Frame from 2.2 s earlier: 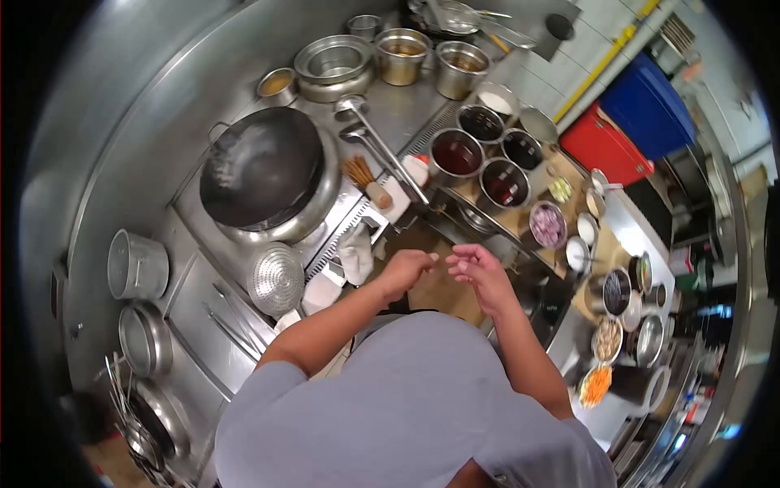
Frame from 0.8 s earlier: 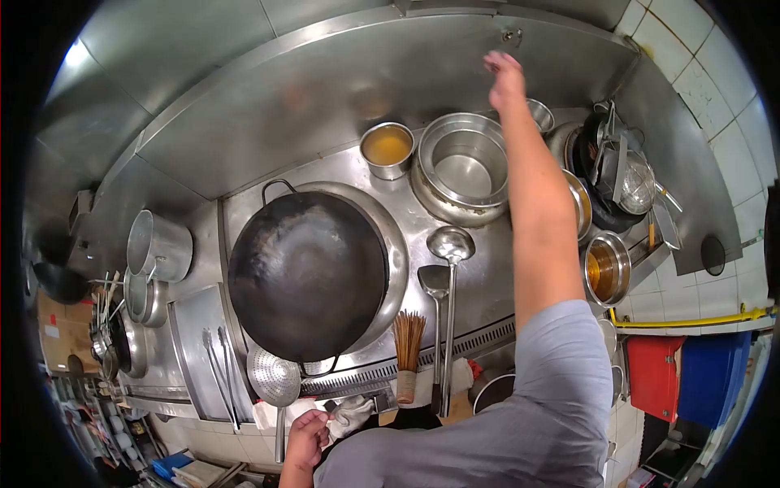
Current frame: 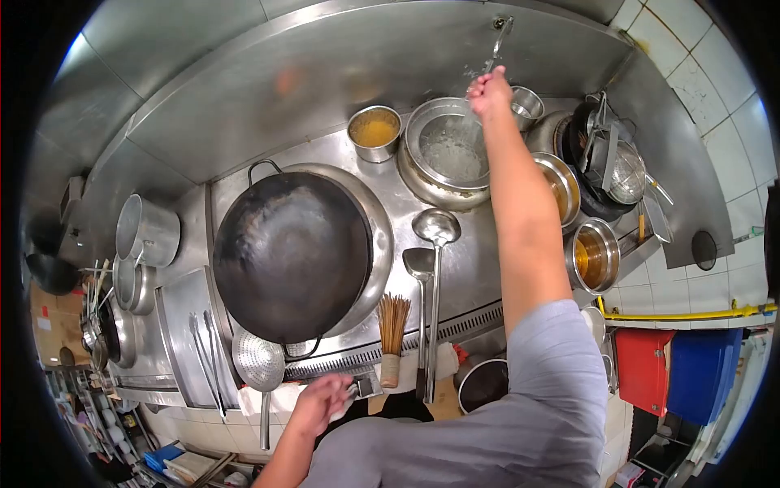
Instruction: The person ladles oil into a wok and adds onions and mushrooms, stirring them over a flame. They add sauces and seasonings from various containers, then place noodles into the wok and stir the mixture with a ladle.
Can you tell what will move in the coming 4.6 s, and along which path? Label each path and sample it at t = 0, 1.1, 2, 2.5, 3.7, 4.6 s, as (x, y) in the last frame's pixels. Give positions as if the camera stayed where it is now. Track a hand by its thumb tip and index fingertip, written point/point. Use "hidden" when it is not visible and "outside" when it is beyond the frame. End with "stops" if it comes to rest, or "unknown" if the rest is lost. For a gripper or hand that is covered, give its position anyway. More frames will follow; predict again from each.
long steel ladle: (436, 290) (426, 297) (560, 247) (517, 325) (418, 328) (418, 328)
left hand: (338, 382)/(347, 382) (314, 369)/(306, 358) (314, 378)/(302, 356) (312, 380)/(300, 358) (322, 416)/(316, 395) (466, 486)/(491, 478)
right hand: (499, 68)/(481, 71) (418, 339)/(423, 317) (560, 258)/(559, 255) (531, 386)/(518, 354) (419, 406)/(433, 392) (500, 470)/(509, 462)

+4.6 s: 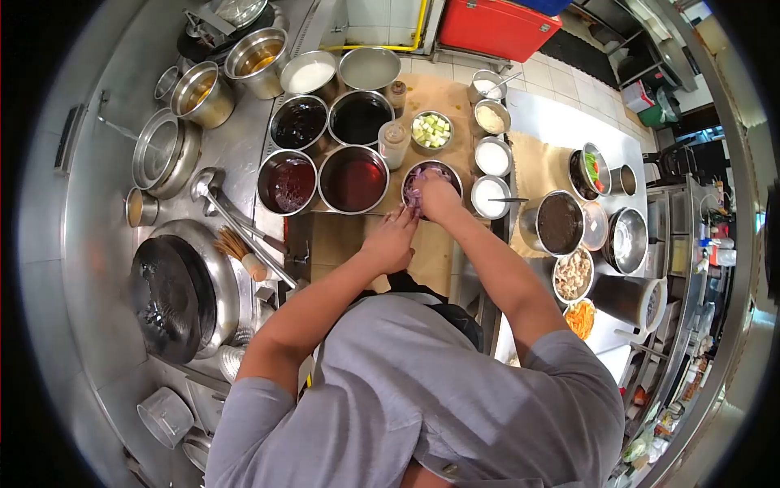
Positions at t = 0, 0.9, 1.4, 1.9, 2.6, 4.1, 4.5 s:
steel mushroom bowl: (573, 274) (573, 274) (573, 274) (573, 274) (573, 274) (183, 369) (131, 333)
handful of chopped red onion: (420, 189) (433, 188) (178, 280) (163, 318) (163, 318) (163, 318) hidden
left hand: (407, 248)/(414, 215) (281, 313)/(275, 299) (224, 370)/(214, 358) (293, 356)/(286, 333) (508, 363)/(505, 359) (199, 378)/(203, 385) (150, 342)/(147, 339)
right hand: (422, 201)/(416, 187) (427, 187)/(425, 173) (155, 301)/(156, 288) (172, 324)/(164, 295) (512, 388)/(510, 382) (243, 377)/(227, 369) (244, 340)/(232, 333)

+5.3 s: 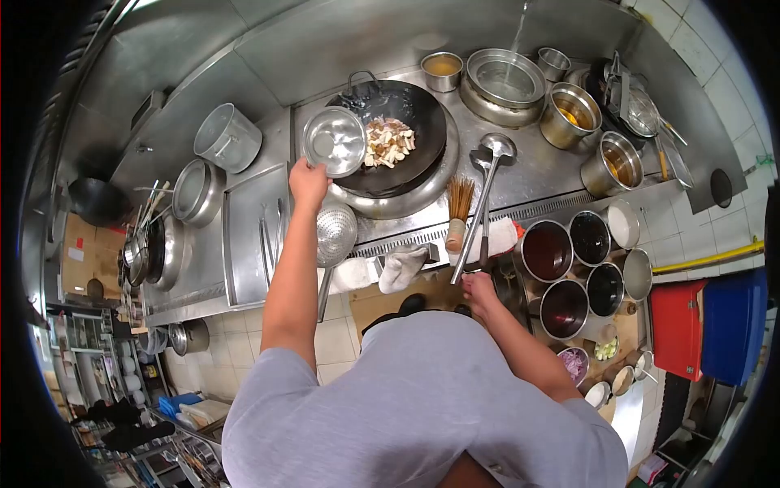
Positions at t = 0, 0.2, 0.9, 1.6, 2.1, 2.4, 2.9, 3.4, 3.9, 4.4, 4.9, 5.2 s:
long steel ladle: (481, 204) (484, 201) (409, 199) (464, 331) outside outside (463, 468) (513, 391) (540, 385) (539, 348) (438, 182) (434, 211)
steel mushroom bowl: (334, 142) (342, 157) (342, 124) (462, 220) (496, 451) (507, 478) stops
left hand: (321, 164)/(317, 169) (331, 177)/(325, 185) (337, 144)/(338, 137) (453, 221)/(457, 214) (479, 451)/(485, 448) (469, 468)/(477, 464) (455, 401)/(462, 403) (446, 320)/(463, 315) (512, 344)/(534, 329) (474, 309)/(481, 287) (385, 213)/(377, 189) (396, 198)/(392, 190)
right hand: (461, 277)/(467, 271) (467, 258)/(465, 259) (422, 296)/(427, 284) (418, 421)/(423, 425) (369, 485)/outside outside (399, 475)/(421, 466) (464, 415)/(487, 402) (510, 415)/(519, 400) (539, 413)/(531, 387) (444, 256)/(448, 217) (453, 268)/(452, 228)

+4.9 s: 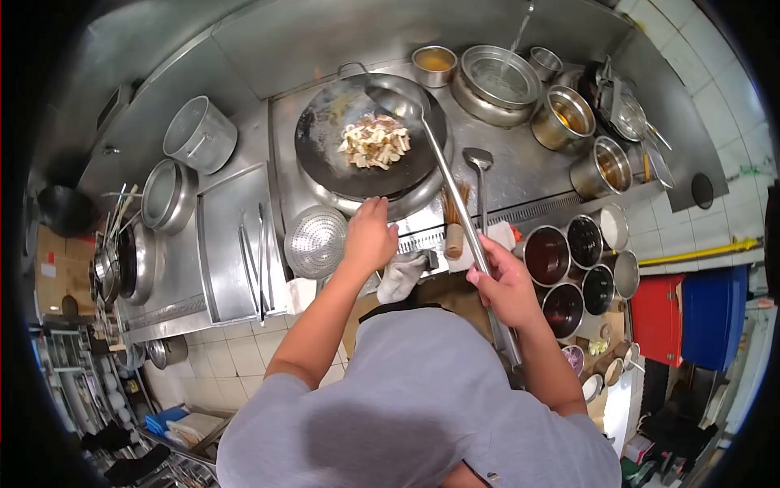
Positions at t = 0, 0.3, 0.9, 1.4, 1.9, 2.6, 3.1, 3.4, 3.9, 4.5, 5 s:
long steel ladle: (453, 193) (445, 221) (427, 184) (460, 237) (448, 237) (428, 221) (538, 239) (596, 306) (594, 314) (621, 309) (486, 215)
black wok: (369, 137) (371, 138) (375, 155) (379, 143) (374, 151) (370, 144) stops
left hand: (393, 226)/(384, 199) (401, 207)/(395, 198) (410, 239)/(404, 245) (403, 209)/(394, 218) (393, 223)/(384, 228) (388, 209)/(381, 211) (463, 259)/(466, 235) (544, 289)/(556, 265) (575, 292)/(579, 260) (536, 271)/(538, 236) (409, 234)/(396, 195)
right hand: (472, 277)/(473, 235) (481, 289)/(476, 246) (449, 229)/(439, 196) (497, 283)/(477, 253) (480, 297)/(468, 258) (453, 281)/(450, 242) (529, 317)/(543, 279) (569, 354)/(590, 330) (576, 349)/(589, 329) (610, 360)/(614, 335) (501, 265)/(498, 235)

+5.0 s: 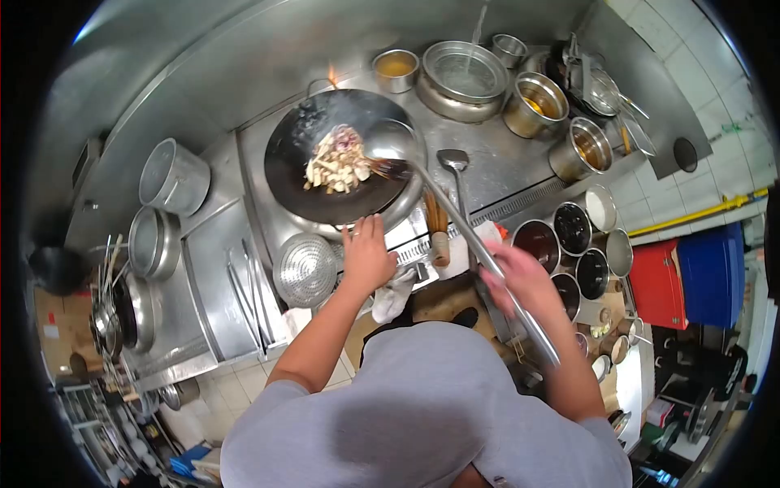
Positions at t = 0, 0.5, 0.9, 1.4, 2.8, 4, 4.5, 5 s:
long steel ladle: (466, 229) (470, 239) (608, 331) (596, 342) (527, 267) (416, 173) (439, 99) (427, 81)
left hand: (392, 254)/(373, 216) (440, 277)/(435, 242) (548, 307)/(563, 281) (577, 303)/(583, 276) (396, 247)/(374, 214) (379, 231)/(366, 217) (382, 235)/(366, 213) (374, 250)/(358, 229)
right hand: (488, 279)/(481, 247) (484, 298)/(483, 257) (582, 380)/(601, 351) (577, 369)/(591, 352) (560, 336)/(544, 299) (471, 243)/(456, 213) (465, 149)/(451, 114) (439, 113)/(441, 93)

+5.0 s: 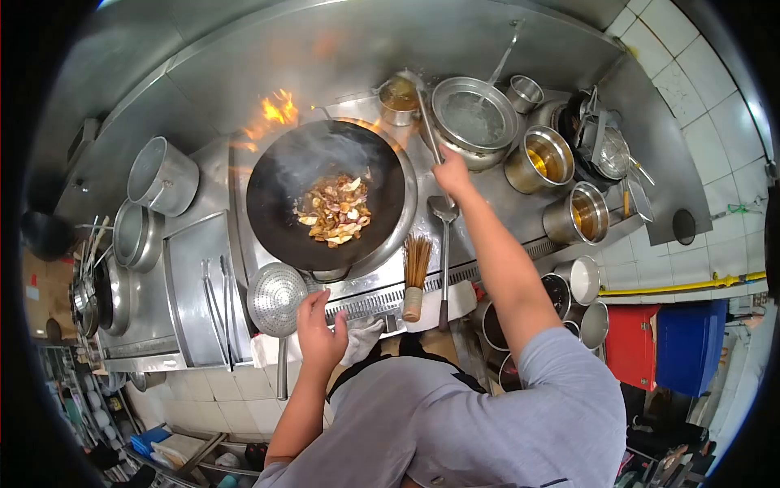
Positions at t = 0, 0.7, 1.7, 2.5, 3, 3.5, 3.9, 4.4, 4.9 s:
long steel ladle: (429, 128) (502, 155) (412, 253) (501, 110) (507, 122) (509, 125) (509, 125) (515, 124) (516, 128)
left hand: (342, 314)/(328, 292) (413, 477)/(409, 467) outside (364, 354)/(367, 342) (348, 294)/(339, 282) (349, 274)/(344, 278) stops
right hand: (435, 166)/(442, 143) (517, 165)/(512, 166) (479, 294)/(448, 275) (524, 116)/(511, 111) (536, 122)/(518, 116) (537, 124)/(521, 117) (537, 123)/(523, 118) (541, 125)/(526, 119) (543, 130)/(531, 125)

